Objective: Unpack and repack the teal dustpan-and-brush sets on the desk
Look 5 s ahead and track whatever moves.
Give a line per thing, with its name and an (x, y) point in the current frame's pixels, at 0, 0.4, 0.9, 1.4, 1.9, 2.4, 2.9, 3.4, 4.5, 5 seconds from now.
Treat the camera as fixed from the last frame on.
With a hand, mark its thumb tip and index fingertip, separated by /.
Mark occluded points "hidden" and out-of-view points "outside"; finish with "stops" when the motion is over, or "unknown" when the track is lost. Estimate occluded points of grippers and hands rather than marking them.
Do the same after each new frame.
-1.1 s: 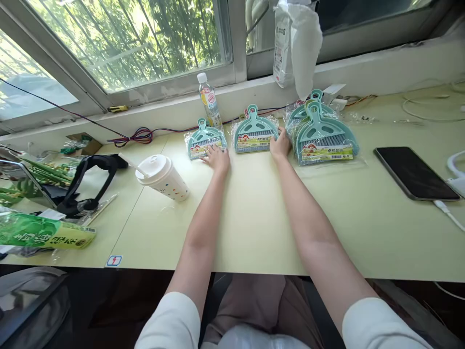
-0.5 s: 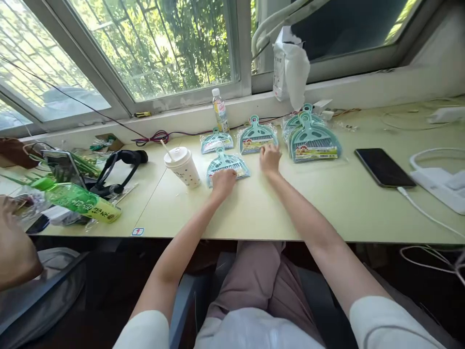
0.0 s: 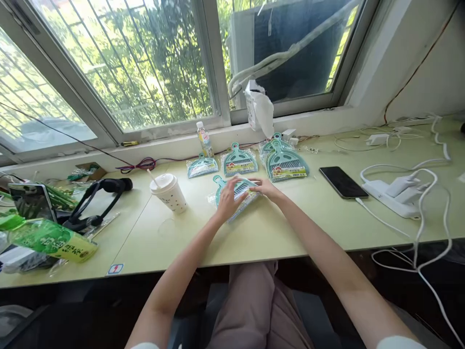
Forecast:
teal dustpan: (236, 194) (241, 176) (227, 172) (241, 174) (252, 171) (250, 175) (244, 179) (241, 188) (236, 188) (246, 197)
small teal brush: (236, 192) (241, 175) (227, 171) (240, 173) (251, 170) (249, 174) (242, 179) (241, 188) (265, 173) (307, 210)
yellow-green label card: (242, 199) (243, 185) (233, 176) (247, 179) (259, 174) (257, 178) (251, 180) (327, 162) (333, 179) (333, 179)
clear plastic bag: (235, 195) (241, 178) (228, 173) (234, 171) (213, 167) (200, 176) stops
left hand: (244, 190)/(242, 181) (230, 178)/(230, 179) (221, 177)/(222, 176) (225, 178)/(229, 179) (207, 175)/(214, 175) (197, 177)/(209, 175) (218, 175)/(228, 177) (225, 180)/(227, 180) (224, 179)/(227, 180) (229, 186)/(226, 195)
right hand: (247, 188)/(245, 179) (255, 173)/(257, 166) (244, 179)/(241, 181) (250, 178)/(253, 175) (261, 176)/(265, 172) (260, 178)/(264, 173) (255, 179)/(256, 175) (321, 169)/(315, 163) (257, 162)/(253, 171) (299, 198)/(301, 196)

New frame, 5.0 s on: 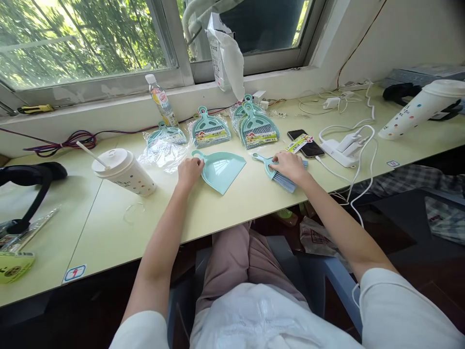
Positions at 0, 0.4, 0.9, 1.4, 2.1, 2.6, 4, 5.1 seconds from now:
teal dustpan: (222, 170) (229, 165) (232, 168) (232, 165) (232, 165) (212, 157) stops
small teal brush: (278, 174) (259, 168) (231, 168) (231, 165) (231, 166) (212, 158) stops
yellow-green label card: (299, 142) (299, 142) (299, 142) (299, 142) (299, 142) (299, 142) (227, 154) (215, 164)
left hand: (202, 160)/(200, 171) (205, 158)/(204, 167) (212, 172)/(208, 151) (208, 166)/(215, 158) (206, 165)/(213, 162) (206, 150)/(203, 146) (206, 157)/(199, 147) (208, 156)/(204, 150)
right hand: (271, 165)/(273, 163) (250, 160)/(253, 157) (222, 164)/(221, 162) (221, 161)/(221, 159) (221, 162)/(221, 160) (207, 145)/(211, 146) (231, 155)/(223, 147) (214, 170)/(206, 161)

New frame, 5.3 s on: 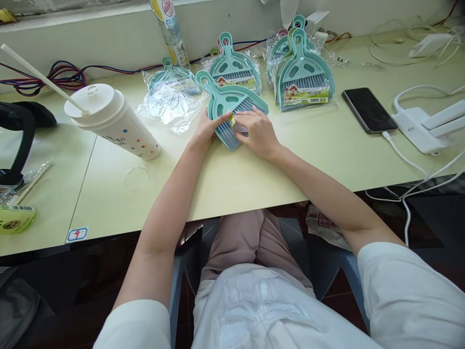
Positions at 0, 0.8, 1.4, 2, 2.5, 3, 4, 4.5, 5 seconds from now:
yellow-green label card: (238, 125) (249, 108) (247, 112) (241, 105) (242, 106) (248, 111) (254, 109) (250, 114) (246, 118)
left hand: (231, 113)/(225, 103) (225, 105)/(222, 102) (234, 113)/(222, 96) (233, 119)/(220, 101) (234, 122)/(220, 98) (237, 120)/(222, 98) (186, 112)/(190, 98) (186, 125)/(192, 121) (182, 121)/(186, 110)
right hand: (236, 132)/(227, 120) (250, 98)/(249, 97) (252, 103)/(260, 104) (246, 108)/(247, 106) (244, 116)/(243, 112) (244, 118)/(246, 114) (252, 116)/(253, 111) (249, 120)/(249, 115) (246, 123)/(246, 118)

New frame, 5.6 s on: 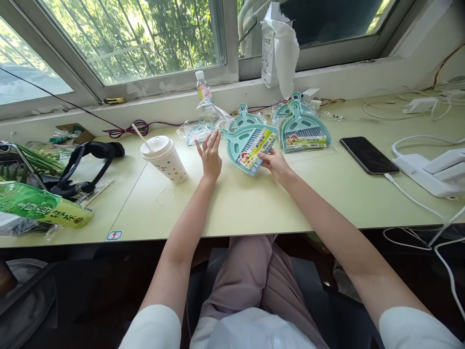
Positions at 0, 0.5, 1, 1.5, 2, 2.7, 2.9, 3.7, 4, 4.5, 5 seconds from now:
teal dustpan: (250, 146) (258, 139) (255, 136) (248, 139) (246, 141) (253, 138) stops
small teal brush: (249, 145) (258, 138) (255, 135) (247, 138) (245, 140) (253, 137) stops
yellow-green label card: (256, 149) (264, 143) (262, 143) (255, 144) (252, 148) (259, 145) (256, 147) (255, 152) stops
clear plastic bag: (212, 120) (220, 113) (227, 105) (228, 108) (238, 113) (246, 122) (245, 120) (251, 121) (249, 121) (253, 134) (251, 142)
left hand: (214, 151)/(223, 132) (223, 150)/(232, 131) (232, 146)/(230, 131) (226, 137)/(224, 134) (233, 144)/(233, 137) (241, 147)/(241, 142) (248, 152)/(243, 146) (249, 155)/(239, 144) (249, 156)/(240, 144) (250, 154)/(246, 149) (252, 156)/(248, 152)
right hand: (257, 155)/(257, 150) (261, 149)/(264, 146) (259, 147)/(262, 145) (255, 150)/(256, 148) (251, 150)/(253, 148) (258, 150)/(260, 146) (255, 151)/(258, 148) (268, 143)/(274, 136) (265, 144)/(268, 140) stops

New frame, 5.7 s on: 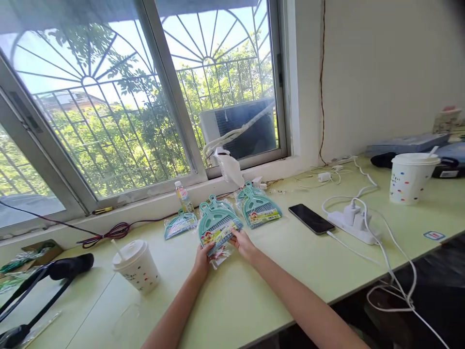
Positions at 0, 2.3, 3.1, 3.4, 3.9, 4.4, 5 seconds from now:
teal dustpan: (218, 226) hidden (214, 233) (208, 234) (207, 234) (214, 234) (220, 232)
small teal brush: (218, 225) hidden (215, 232) (210, 232) (209, 232) (215, 232) (220, 230)
clear plastic bag: (218, 230) hidden (212, 234) (206, 235) (204, 236) (212, 235) (219, 234)
right hand: (228, 227)/(232, 226) (232, 228)/(229, 216) (235, 222)/(235, 222) (234, 226)/(229, 223) (235, 228)/(229, 225) unknown

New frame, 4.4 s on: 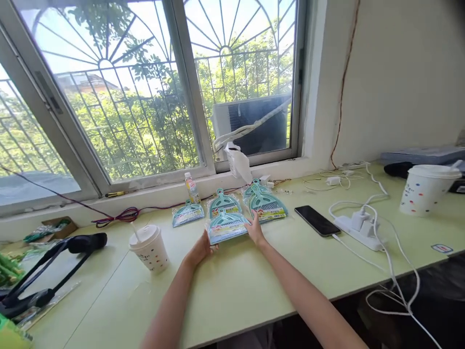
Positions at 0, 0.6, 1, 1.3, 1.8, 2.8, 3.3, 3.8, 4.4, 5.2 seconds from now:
teal dustpan: (227, 226) (231, 225) (230, 217) (223, 207) (226, 199) (224, 204) stops
small teal brush: (227, 225) (230, 224) (230, 216) (224, 207) (226, 198) (224, 204) stops
yellow-green label card: (228, 230) (230, 233) (233, 225) (228, 215) (229, 207) (230, 214) (230, 214) hidden hidden hidden
clear plastic bag: (227, 227) (231, 227) (229, 219) (222, 208) (225, 199) (223, 205) stops
bagged teal dustpan-and-brush set: (188, 213) (188, 213) (188, 213) (188, 213) (188, 213) (196, 228) (218, 244) (230, 223) (220, 221) (221, 223)
left hand: (210, 229)/(219, 228) (220, 234)/(213, 225) unknown

